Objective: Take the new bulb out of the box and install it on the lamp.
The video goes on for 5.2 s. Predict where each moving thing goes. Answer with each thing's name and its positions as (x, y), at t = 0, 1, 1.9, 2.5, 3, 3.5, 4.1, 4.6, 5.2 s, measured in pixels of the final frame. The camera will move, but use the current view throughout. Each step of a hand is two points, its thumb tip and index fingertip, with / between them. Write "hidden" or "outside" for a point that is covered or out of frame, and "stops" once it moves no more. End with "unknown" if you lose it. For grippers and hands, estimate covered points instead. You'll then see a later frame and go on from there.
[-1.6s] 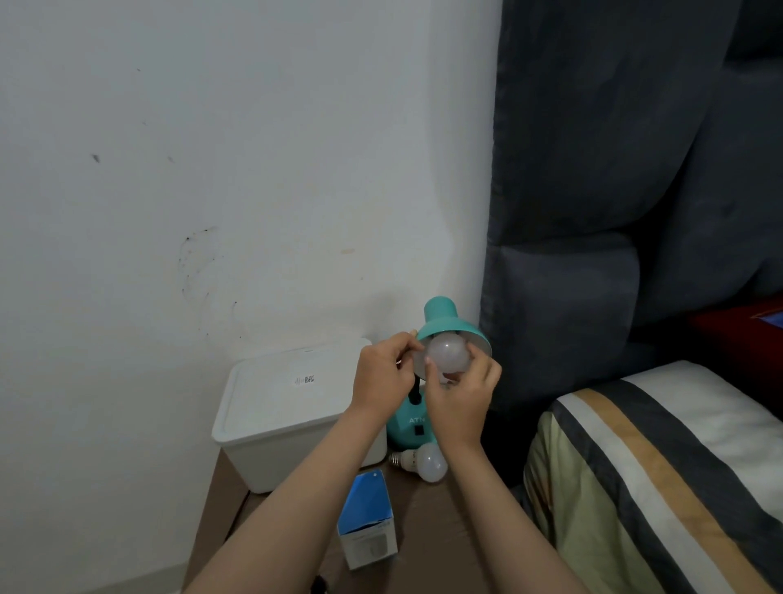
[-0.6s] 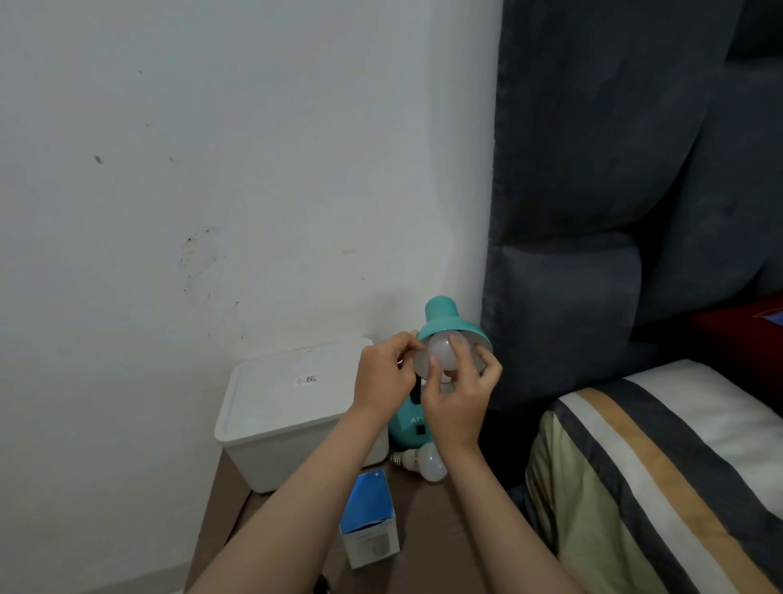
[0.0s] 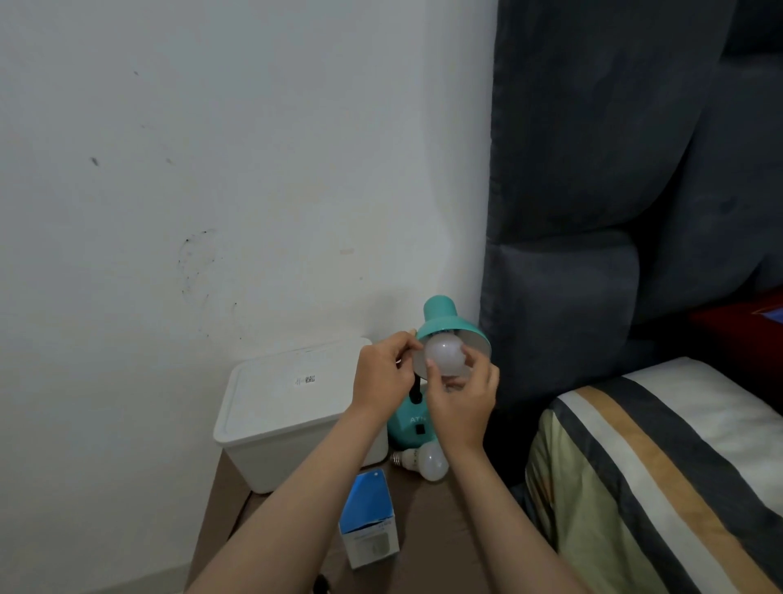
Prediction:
right hand: (430, 364)/(457, 347) (441, 355)/(470, 348) stops

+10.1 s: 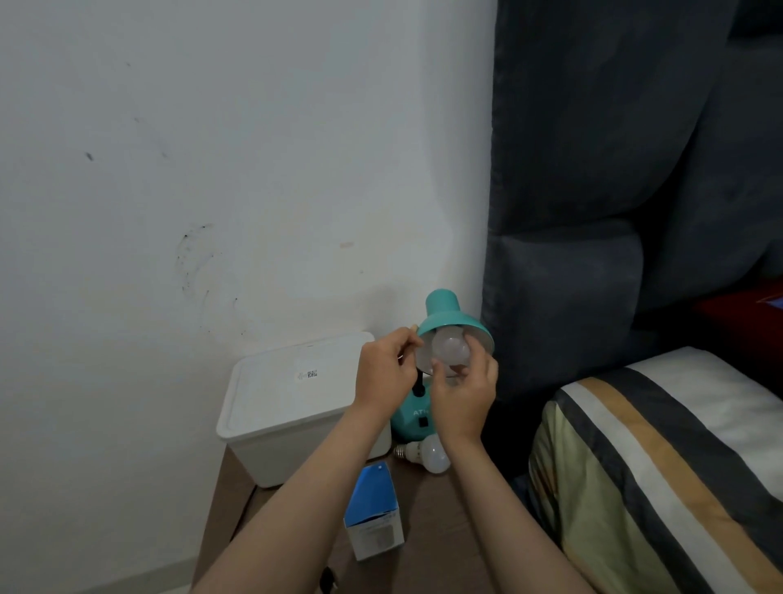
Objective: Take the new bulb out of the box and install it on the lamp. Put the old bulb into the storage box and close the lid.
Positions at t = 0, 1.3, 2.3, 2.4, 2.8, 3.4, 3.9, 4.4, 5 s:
white light bulb: (428, 453) (428, 453) (428, 453) (428, 453) (428, 453) (428, 453) (428, 453) (420, 452) (324, 361)
white storage box lid: (301, 381) (300, 381) (298, 366) (294, 354) (298, 392) outside outside outside outside
left hand: (408, 349)/(421, 346) (295, 409)/(274, 394) (278, 400)/(229, 379) (275, 392)/(217, 369) (273, 475)/(191, 426) outside outside (285, 434)/(226, 423) (280, 413)/(220, 408)
right hand: (435, 362)/(464, 335) (346, 404)/(365, 368) (316, 403)/(357, 368) (316, 395)/(356, 346) (329, 456)/(370, 365) outside outside/(464, 584) (421, 469)/(421, 431) (324, 374)/(325, 342)

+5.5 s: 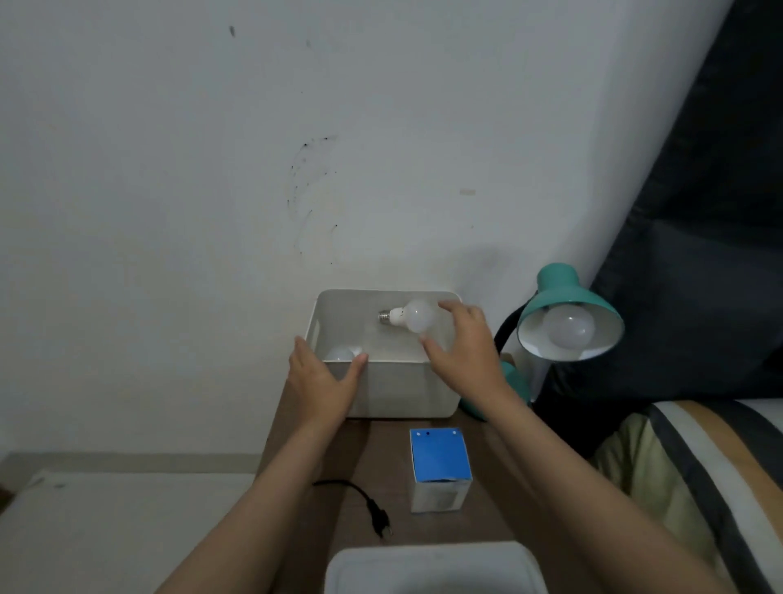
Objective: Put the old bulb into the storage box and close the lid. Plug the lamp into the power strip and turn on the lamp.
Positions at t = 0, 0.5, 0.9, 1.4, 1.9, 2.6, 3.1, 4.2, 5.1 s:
white storage box lid: (434, 573) outside (431, 564) (388, 326) stops
black lamp plug with cord: (379, 518) (379, 518) (379, 518) (379, 518) (379, 518) (369, 518) (336, 567) (243, 544) (241, 548)
left hand: (365, 354)/(298, 335) outside outside/(324, 573) (351, 343)/(321, 336) (357, 335)/(331, 337) (299, 543)/(271, 493) outside/(223, 565) outside/(218, 572) outside/(379, 572)
right hand: (424, 335)/(440, 302) outside outside/(531, 569) (424, 346)/(444, 325) (423, 335)/(442, 313) (360, 514)/(361, 500) (328, 547)/(323, 537) (247, 525)/(246, 520) (451, 579)/(448, 581)

